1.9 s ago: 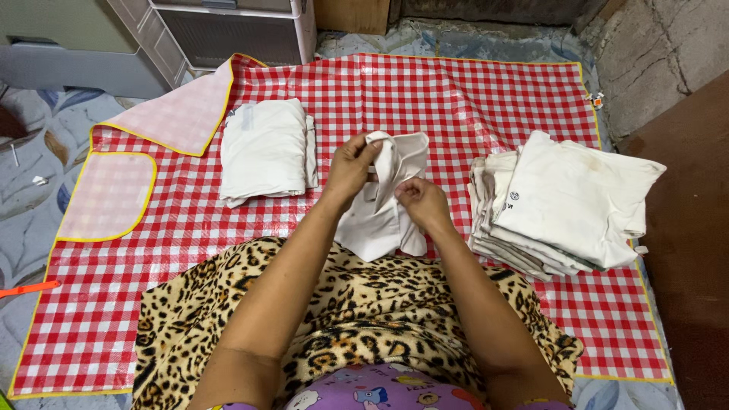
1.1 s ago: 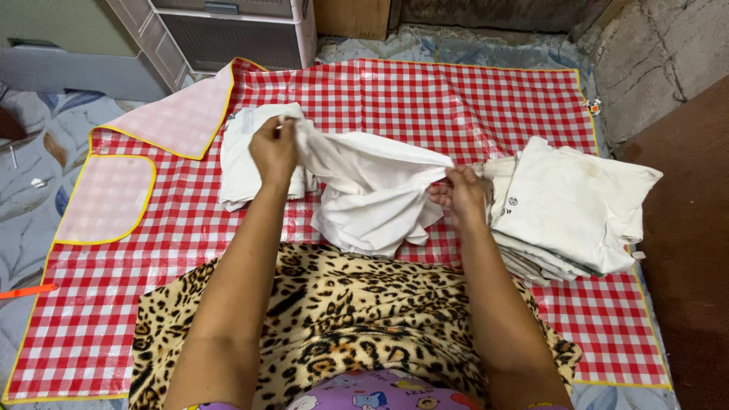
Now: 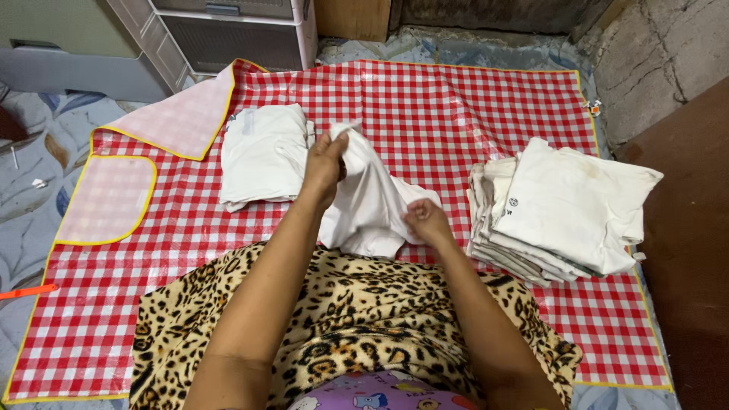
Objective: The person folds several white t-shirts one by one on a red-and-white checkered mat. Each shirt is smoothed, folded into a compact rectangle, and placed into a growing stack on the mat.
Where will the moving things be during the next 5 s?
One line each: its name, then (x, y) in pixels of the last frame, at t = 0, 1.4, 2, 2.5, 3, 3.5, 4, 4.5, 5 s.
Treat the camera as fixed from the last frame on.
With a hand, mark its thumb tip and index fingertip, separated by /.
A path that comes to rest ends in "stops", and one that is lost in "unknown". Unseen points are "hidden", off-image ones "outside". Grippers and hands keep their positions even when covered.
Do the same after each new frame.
white t-shirt: (370, 199) (361, 177) (364, 176) (359, 189) (354, 188) (352, 191) (350, 175) (360, 152) (384, 181)
left hand: (345, 132)/(352, 134) (256, 127)/(261, 120) (241, 142)/(254, 143) (239, 144)/(255, 148) (222, 148)/(236, 147) (216, 155)/(230, 156) (213, 150)/(229, 151) (210, 139)/(229, 140) (361, 170)/(361, 166)
right hand: (402, 215)/(410, 211) (434, 188)/(448, 169) (465, 156)/(486, 132) (434, 220)/(438, 211) (421, 229)/(429, 201) (421, 225)/(429, 205) (461, 130)/(469, 120) (493, 119)/(507, 96) (421, 170)/(420, 165)

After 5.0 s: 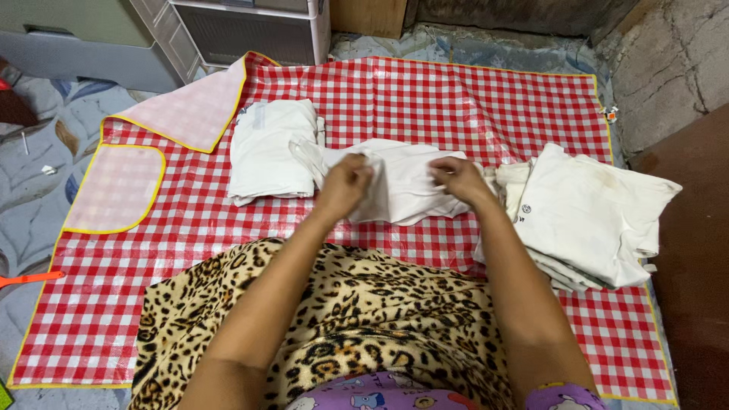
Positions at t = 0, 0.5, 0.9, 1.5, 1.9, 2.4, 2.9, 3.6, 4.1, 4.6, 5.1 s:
white t-shirt: (393, 182) (392, 174) (424, 171) (476, 173) (493, 173) (419, 146) (410, 174) (396, 190) (382, 198) (396, 192) (416, 167)
left hand: (370, 170)/(371, 166) (408, 208)/(411, 196) (377, 235)/(381, 227) (385, 250)/(369, 222) (364, 240)/(358, 232) (217, 100)/(208, 89) (212, 129)/(214, 116) (263, 154)/(259, 143) (405, 221)/(400, 193) (406, 160)/(415, 150) (384, 214)/(370, 178)
right hand: (431, 173)/(430, 168) (414, 189)/(417, 182) (541, 110)/(533, 102) (587, 98)/(576, 78) (618, 98)/(613, 73) (604, 106)/(621, 88) (609, 138)/(608, 122) (533, 166)/(541, 152) (395, 194)/(399, 186) (385, 223)/(395, 191) (440, 139)/(428, 134)

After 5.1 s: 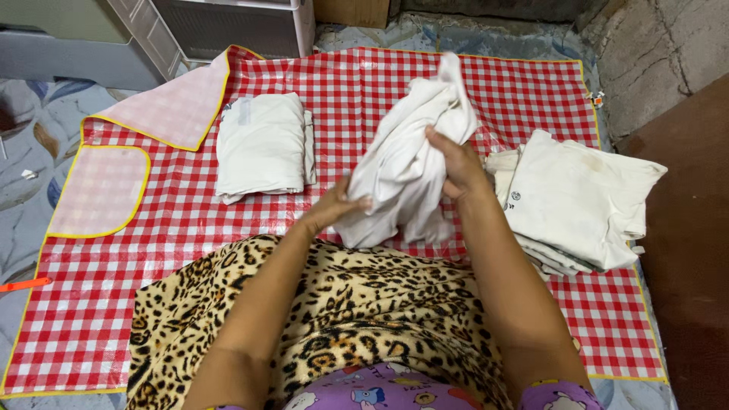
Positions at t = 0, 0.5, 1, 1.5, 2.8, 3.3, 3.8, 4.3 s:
white t-shirt: (406, 159) (395, 188) (376, 178) (410, 164) (405, 168) (401, 181) (399, 195) (398, 187)
left hand: (375, 207)/(361, 172) (387, 179)/(376, 176) (373, 144)/(369, 144) (301, 120)/(267, 135) (263, 156)/(253, 139) (286, 137)/(262, 113) (318, 165)/(322, 156) (290, 145)/(291, 120)
right hand: (428, 130)/(417, 125) (413, 157)/(413, 155) (414, 169)/(419, 163) (569, 117)/(559, 123) (544, 137)/(569, 101) (517, 149)/(531, 116) (487, 163)/(490, 137) (508, 168)/(513, 140)

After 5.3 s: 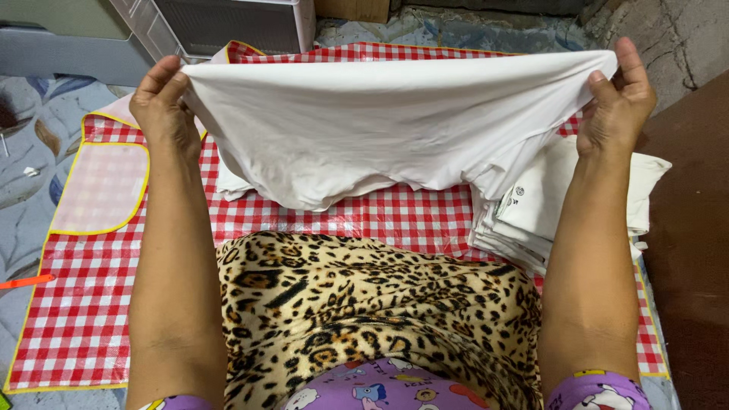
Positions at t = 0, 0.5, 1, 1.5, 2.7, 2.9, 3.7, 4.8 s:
white t-shirt: (393, 125) (394, 136) (394, 153) (394, 180) (382, 164) (387, 167) (401, 159) (376, 171)
left hand: (184, 78)/(175, 63) (193, 93)/(190, 84) (224, 127)/(237, 120) (376, 152)/(368, 128) (347, 106)/(366, 101) (324, 110)/(344, 108) (307, 120)/(312, 102) (377, 106)/(384, 92)
right hand: (590, 75)/(622, 41) (591, 87)/(603, 77) (571, 108)/(583, 99) (453, 131)/(452, 122) (445, 170)/(429, 158) (474, 147)/(457, 139) (463, 106)/(464, 94) (426, 165)/(426, 172)

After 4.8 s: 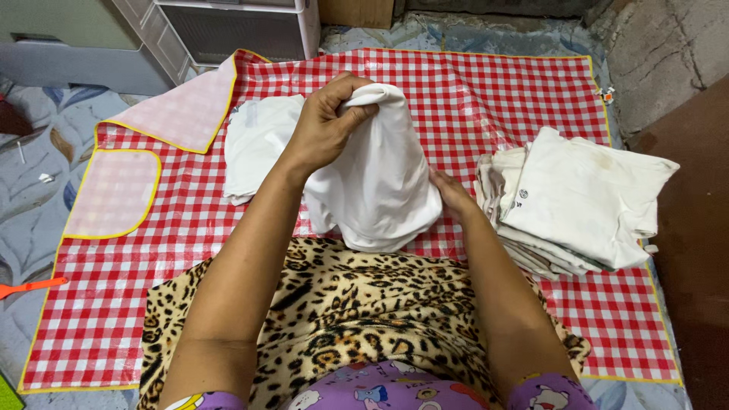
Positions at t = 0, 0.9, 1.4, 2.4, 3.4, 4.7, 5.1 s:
white t-shirt: (378, 173) (372, 161) (379, 164) (401, 151) (403, 137) (393, 189) (394, 187)
left hand: (376, 108)/(383, 94) (306, 103)/(308, 95) (322, 108)/(324, 98) (330, 130)/(329, 124) (333, 79)/(329, 66) (331, 169)/(336, 163) (342, 155)/(339, 144)
right hand: (430, 166)/(431, 173) (453, 164)/(478, 157) (454, 167)/(474, 162) (479, 96)/(481, 101) (498, 97)/(494, 89) (448, 183)/(449, 182) (451, 168)/(454, 169)

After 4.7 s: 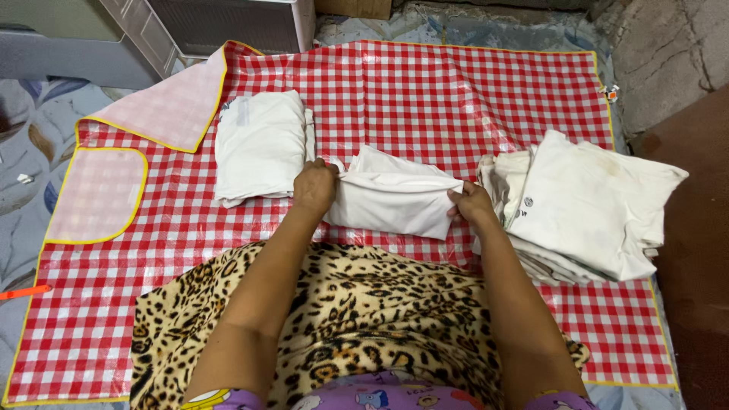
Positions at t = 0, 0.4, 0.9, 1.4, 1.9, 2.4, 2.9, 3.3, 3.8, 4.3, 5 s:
white t-shirt: (394, 198) (395, 195) (392, 176) (391, 173) (385, 175) (385, 178) (380, 187) (354, 143) (322, 125) (331, 146) (280, 139)
left hand: (330, 179)/(335, 172) (342, 164)/(339, 152) (339, 165)/(338, 146) (336, 162)/(332, 149) (354, 176)/(325, 173) (347, 180)/(333, 180) (343, 196)/(345, 195) (322, 177)/(324, 167) (315, 185)/(310, 169) (314, 190)/(316, 190) (329, 196)/(335, 197)
right hand: (450, 192)/(451, 191) (453, 177)/(456, 177) (437, 183)/(451, 171) (431, 194)/(440, 179) (425, 194)/(448, 176) (429, 187)/(438, 187) (423, 185)/(432, 181) (405, 126)/(407, 109) (362, 82)/(357, 63) (384, 148)/(389, 124) (469, 159)/(471, 137)

